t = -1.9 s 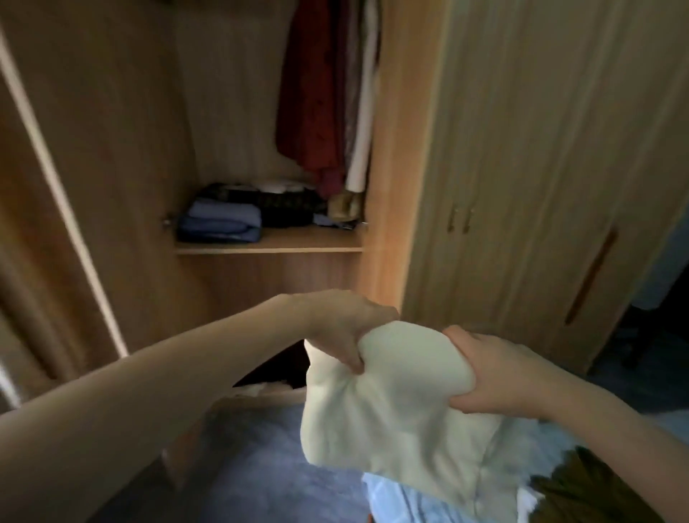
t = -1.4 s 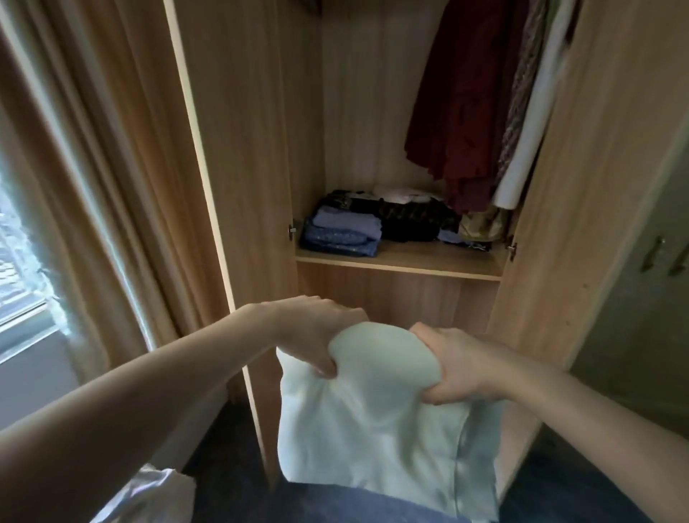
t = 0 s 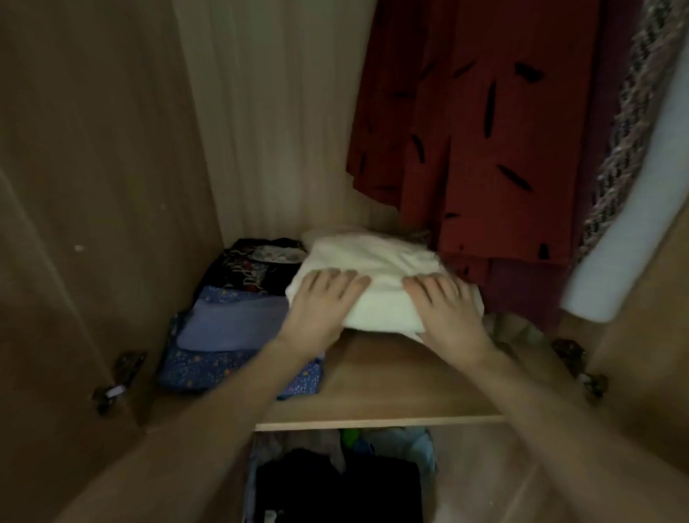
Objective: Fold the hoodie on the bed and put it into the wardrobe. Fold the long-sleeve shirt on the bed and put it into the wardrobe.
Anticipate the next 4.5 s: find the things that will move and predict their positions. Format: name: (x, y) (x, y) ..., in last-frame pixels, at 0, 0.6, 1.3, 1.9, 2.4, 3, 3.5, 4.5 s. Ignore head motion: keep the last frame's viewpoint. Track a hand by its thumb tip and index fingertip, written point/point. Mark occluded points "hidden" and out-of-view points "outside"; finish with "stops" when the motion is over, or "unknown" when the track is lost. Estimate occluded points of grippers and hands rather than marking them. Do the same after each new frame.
cream folded hoodie: (382, 283) (385, 349) (379, 356) (382, 358) (384, 350) stops
left hand: (338, 311)/(359, 279) (371, 348)/(370, 326) (373, 329)/(362, 328) (368, 327)/(362, 313) (375, 350)/(365, 334) (387, 377)/(375, 348) (449, 401)/(444, 352) unknown
right hand: (426, 330)/(409, 285) (387, 351)/(401, 326) (384, 336)/(391, 322) (390, 329)/(400, 312) (408, 364)/(415, 340) (422, 362)/(429, 335) (477, 399)/(488, 366) unknown

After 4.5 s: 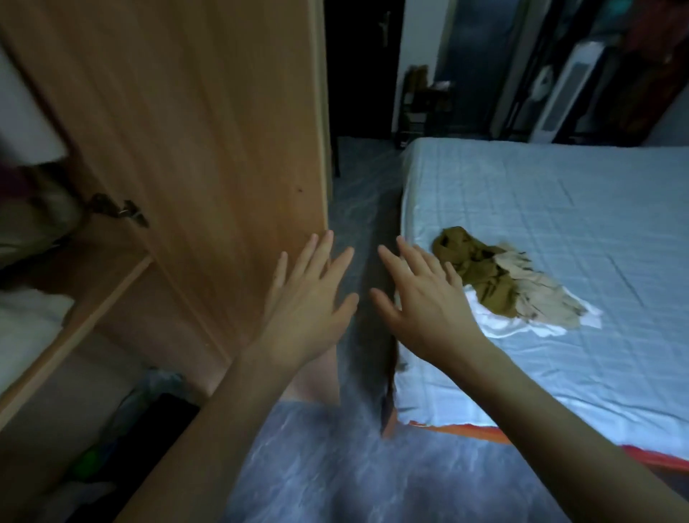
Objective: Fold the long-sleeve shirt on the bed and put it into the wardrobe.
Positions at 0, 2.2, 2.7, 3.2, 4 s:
beige long-sleeve shirt: (538, 291) (538, 291) (538, 291) (542, 279) outside
left hand: (354, 289)/(352, 238) (594, 255)/(574, 260) (586, 313)/(554, 301) (574, 298)/(570, 301) outside
right hand: (372, 290)/(382, 247) (634, 254)/(626, 238) (565, 294)/(552, 284) (577, 288)/(568, 287) outside

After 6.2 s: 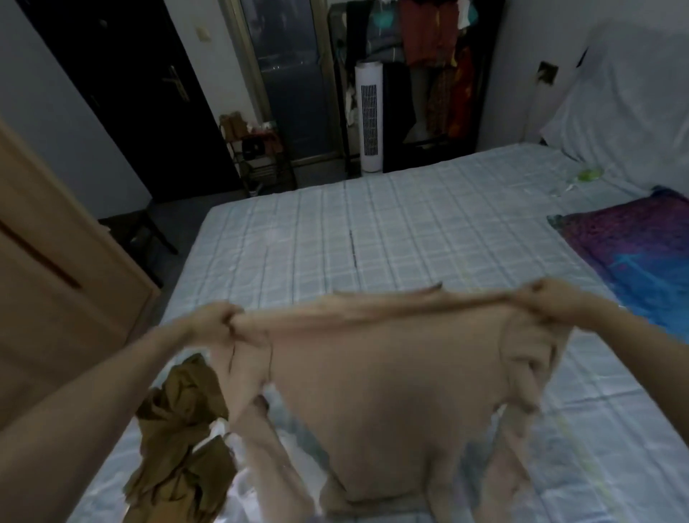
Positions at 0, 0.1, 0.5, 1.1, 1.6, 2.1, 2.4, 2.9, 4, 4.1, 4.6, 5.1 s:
beige long-sleeve shirt: (388, 388) (390, 346) (375, 210) (388, 415) (384, 458) (381, 459) (370, 463) (389, 454) (400, 452) stops
left hand: (231, 336)/(235, 337) (240, 274)/(241, 272) (217, 182)/(222, 176) (280, 481)/(293, 481) (267, 477)/(264, 474) (254, 462)/(252, 456) (293, 502)/(300, 478) outside/(285, 512) outside outside outside outside/(394, 498)

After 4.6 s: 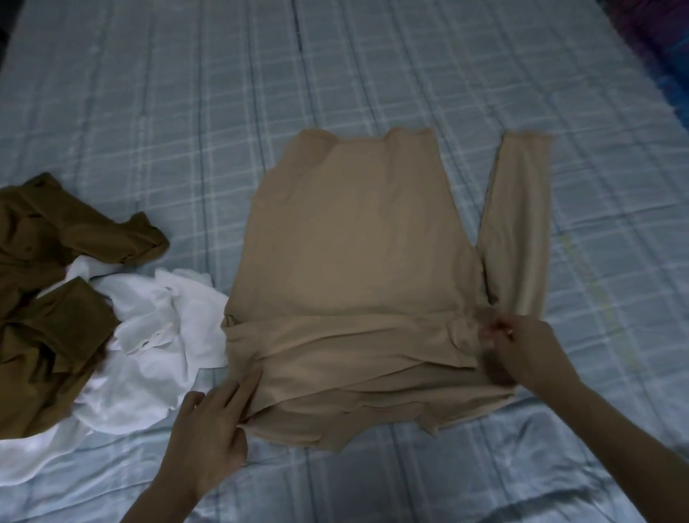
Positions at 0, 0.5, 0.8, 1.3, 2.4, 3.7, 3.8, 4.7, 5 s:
beige long-sleeve shirt: (361, 283) (362, 281) (370, 275) (365, 277) (418, 287) (361, 288) (360, 288) (360, 267) (360, 260)
left hand: (231, 440)/(255, 373) (333, 370)/(346, 339) (373, 367)/(381, 341) (462, 359)/(482, 325) (443, 206)/(449, 233) (268, 450)/(293, 394) (271, 428)/(287, 397) (259, 421)/(277, 367) (266, 362)/(286, 334)
right hand: (494, 329)/(487, 335) (500, 326)/(496, 336) (519, 289)/(526, 298) (523, 205)/(556, 215) (431, 351)/(417, 312) (496, 421)/(443, 367) (488, 413)/(449, 368) (478, 388)/(460, 342) (473, 360)/(452, 327)

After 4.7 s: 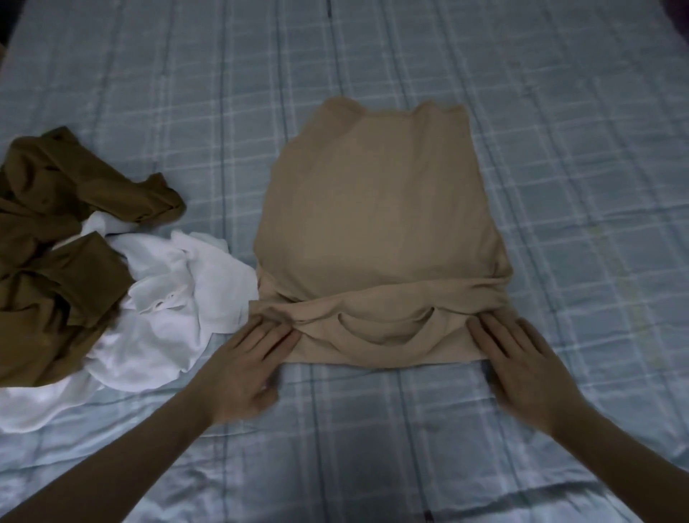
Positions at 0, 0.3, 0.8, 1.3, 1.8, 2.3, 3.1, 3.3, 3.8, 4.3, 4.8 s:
beige long-sleeve shirt: (382, 243) (383, 235) (388, 278) (394, 291) (396, 279) (387, 276) (389, 276) (390, 271) (398, 266) (392, 264) (386, 261)
left hand: (270, 390)/(291, 338) (281, 332)/(302, 306) (271, 393)/(290, 396) (293, 318)/(296, 315) (295, 280)/(296, 266) (314, 304)/(322, 276) (278, 370)/(297, 331) (283, 338)/(294, 335) (285, 236)/(301, 232) (333, 256)/(333, 232) (345, 248)/(337, 218)
right hand: (496, 374)/(480, 327) (493, 345)/(474, 311) (513, 384)/(465, 373) (498, 314)/(499, 322) (499, 272)/(497, 260) (458, 300)/(464, 273) (502, 382)/(482, 346) (492, 346)/(487, 348) (503, 237)/(504, 252) (449, 258)/(460, 231) (451, 252)/(466, 224)

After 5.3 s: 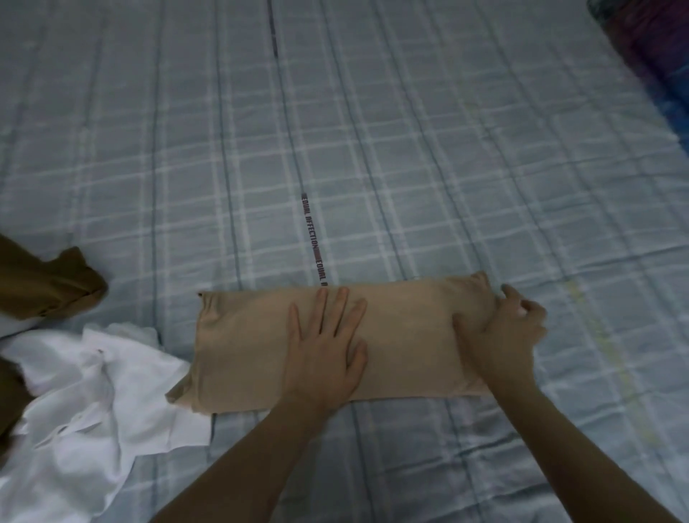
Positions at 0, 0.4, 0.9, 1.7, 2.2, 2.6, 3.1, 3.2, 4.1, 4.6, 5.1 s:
beige long-sleeve shirt: (347, 345) (352, 343) (362, 338) (245, 359) (265, 349) (272, 342) (261, 346) (263, 345) (198, 465) hidden hidden
left hand: (360, 342)/(358, 304) (321, 335)/(315, 291) (332, 343)/(322, 303) (217, 360)/(215, 340) (254, 374)/(264, 335) (255, 366)/(264, 324) (248, 414)/(257, 363) (246, 423)/(264, 371) (136, 488)/(188, 398) unknown
right hand: (456, 315)/(501, 293) (444, 321)/(480, 320) (440, 327)/(443, 318) (261, 337)/(276, 309) (279, 344)/(294, 303) (283, 345)/(295, 302) (315, 396)/(304, 346) (327, 431)/(310, 367) (285, 440)/(264, 394) unknown

